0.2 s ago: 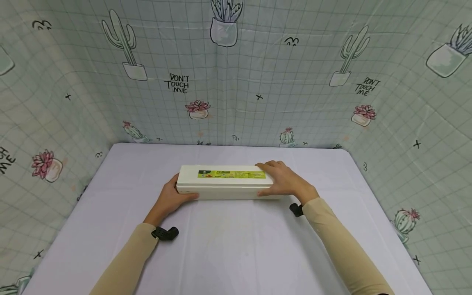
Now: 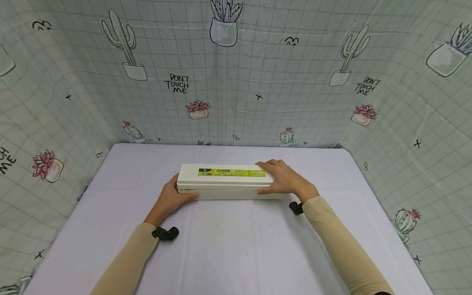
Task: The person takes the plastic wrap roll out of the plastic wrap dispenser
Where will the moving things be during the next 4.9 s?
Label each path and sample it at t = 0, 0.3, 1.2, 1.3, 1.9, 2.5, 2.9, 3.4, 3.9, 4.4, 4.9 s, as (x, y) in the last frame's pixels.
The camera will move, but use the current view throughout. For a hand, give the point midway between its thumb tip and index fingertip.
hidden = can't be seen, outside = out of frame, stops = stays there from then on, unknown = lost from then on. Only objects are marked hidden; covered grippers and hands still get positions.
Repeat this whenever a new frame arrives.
white dispenser lid with green label: (232, 175) (232, 173) (233, 168) (234, 167) (238, 167) (242, 165) (241, 166) (246, 164) (250, 163) (251, 162) (258, 159)
right hand: (258, 178) (258, 178) (259, 173) (260, 172) (264, 173) (269, 173) (268, 174) (272, 173) (276, 172) (277, 171) (283, 171)

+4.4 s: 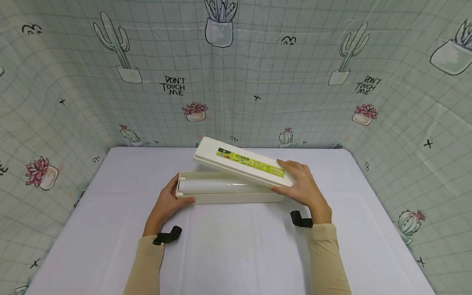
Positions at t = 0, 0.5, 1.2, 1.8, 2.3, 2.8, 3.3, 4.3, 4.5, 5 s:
white dispenser lid with green label: (249, 164) (257, 162) (268, 159) (280, 158) (285, 158) (293, 159) (301, 159) (313, 162) (313, 163) (317, 165)
right hand: (276, 174) (282, 173) (292, 171) (302, 171) (308, 172) (314, 172) (321, 173) (332, 177) (332, 178) (335, 180)

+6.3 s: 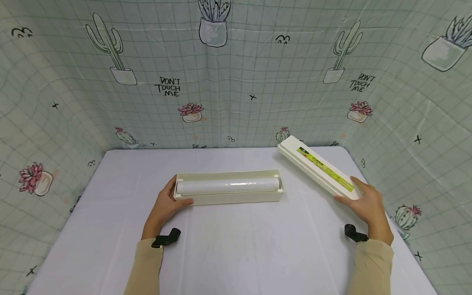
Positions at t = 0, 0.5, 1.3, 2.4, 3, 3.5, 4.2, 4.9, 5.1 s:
white dispenser lid with green label: (324, 170) (333, 172) (334, 173) (338, 175) (338, 177) stops
right hand: (342, 185) (350, 187) (351, 189) (355, 190) (353, 193) (352, 193) (351, 181) (312, 161) (304, 159)

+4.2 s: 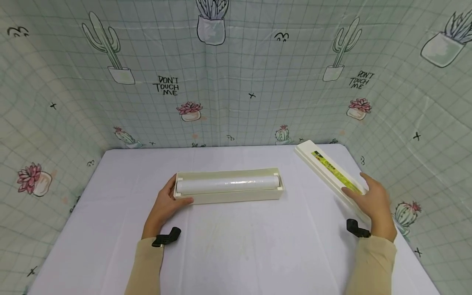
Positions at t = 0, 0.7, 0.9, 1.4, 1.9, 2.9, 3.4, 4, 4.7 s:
right hand: (351, 179) (311, 159) (304, 156) (288, 159) (278, 163) (265, 171) (262, 177) (262, 180) (262, 181)

